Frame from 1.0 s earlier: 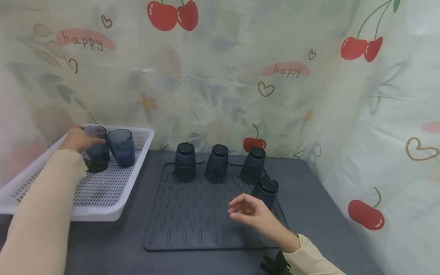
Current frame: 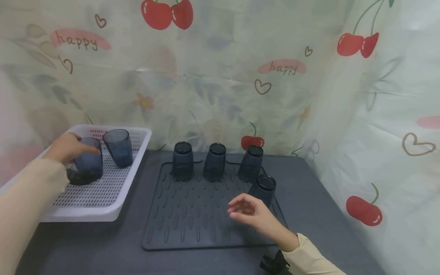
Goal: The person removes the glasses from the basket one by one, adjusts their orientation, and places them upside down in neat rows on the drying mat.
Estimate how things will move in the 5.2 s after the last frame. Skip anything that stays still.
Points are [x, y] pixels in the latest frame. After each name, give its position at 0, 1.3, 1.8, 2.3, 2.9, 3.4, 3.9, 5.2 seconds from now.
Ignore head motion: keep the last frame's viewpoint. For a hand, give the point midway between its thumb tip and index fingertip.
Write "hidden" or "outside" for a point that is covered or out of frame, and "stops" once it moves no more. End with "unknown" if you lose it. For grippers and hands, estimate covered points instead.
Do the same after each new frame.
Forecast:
dark blue translucent glass: [88, 157] [89, 143] [111, 142] [137, 155] [167, 168] [186, 180] [195, 186] [202, 191]
left hand: [93, 146] [83, 128] [102, 129] [126, 142] [156, 155] [174, 166] [181, 173] [186, 181]
right hand: [230, 206] [226, 204] [224, 200] [224, 194] [221, 188] [215, 186] [209, 189] [216, 192]

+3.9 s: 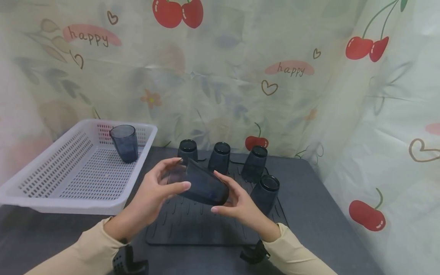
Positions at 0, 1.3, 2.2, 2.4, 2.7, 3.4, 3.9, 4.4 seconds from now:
dark blue translucent glass: [200, 183] [207, 189] [211, 195] [212, 197] [215, 199] [217, 197] stops
left hand: [187, 170] [191, 178] [198, 198] [196, 198] [187, 210] [184, 236] stops
right hand: [213, 187] [220, 190] [230, 181] [228, 182] [227, 183] [221, 180] stops

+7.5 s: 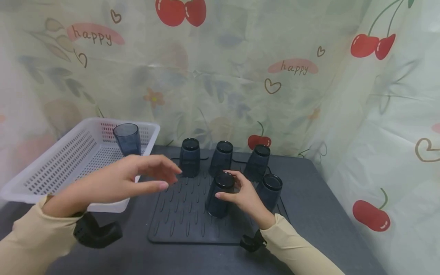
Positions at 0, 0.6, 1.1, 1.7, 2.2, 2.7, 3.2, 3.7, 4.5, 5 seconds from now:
dark blue translucent glass: [128, 141] [128, 141] [128, 141] [128, 141] [128, 141] [131, 142] [132, 142] [131, 143] [121, 151] [120, 147]
left hand: [178, 178] [158, 119] [140, 99] [131, 116] [133, 128] [133, 130] [133, 131] [132, 132] [123, 140] [123, 135]

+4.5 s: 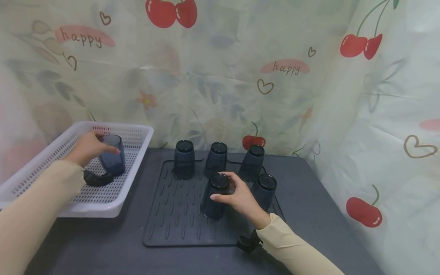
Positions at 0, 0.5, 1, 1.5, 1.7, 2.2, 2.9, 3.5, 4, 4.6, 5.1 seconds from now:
dark blue translucent glass: [112, 155] [111, 151] [109, 146] [117, 145] [122, 148] [129, 150] [145, 153] [161, 160] [175, 168] [184, 171] [189, 172]
left hand: [116, 143] [116, 138] [112, 131] [121, 131] [126, 133] [132, 135] [141, 140] [156, 149] [169, 156] [176, 160] [181, 162]
right hand: [215, 182] [215, 182] [215, 181] [217, 180] [218, 178] [220, 174] [222, 171] [221, 169] [217, 171] [207, 178] [203, 180]

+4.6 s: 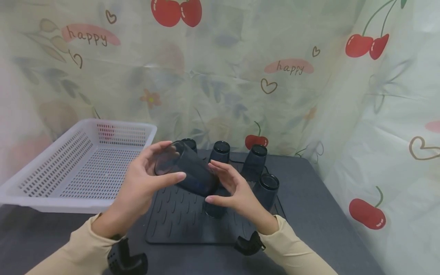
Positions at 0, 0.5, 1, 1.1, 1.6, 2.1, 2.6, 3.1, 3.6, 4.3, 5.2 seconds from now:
dark blue translucent glass: [188, 169] [192, 171] [193, 173] [193, 173] [197, 173] [203, 175] [204, 183] [205, 191] [205, 192] [204, 191] [192, 195]
left hand: [179, 158] [185, 160] [186, 161] [186, 161] [186, 161] [187, 169] [192, 185] [187, 193] [174, 204] [162, 229] [155, 235]
right hand: [210, 177] [205, 178] [205, 180] [205, 180] [210, 178] [218, 175] [222, 171] [219, 174] [219, 174] [217, 174] [200, 180]

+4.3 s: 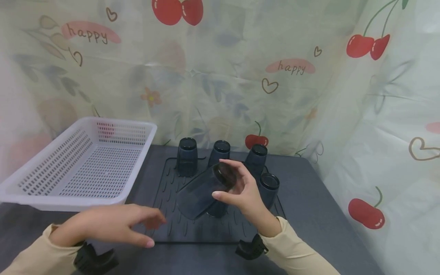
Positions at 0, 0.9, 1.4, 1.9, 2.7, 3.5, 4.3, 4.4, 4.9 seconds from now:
dark blue translucent glass: [205, 191] [193, 194] [185, 196] [181, 196] [178, 196] stops
left hand: [163, 228] [155, 234] [155, 234] [154, 235] [154, 237] stops
right hand: [218, 174] [201, 179] [192, 179] [183, 179] [179, 179] [178, 181] stops

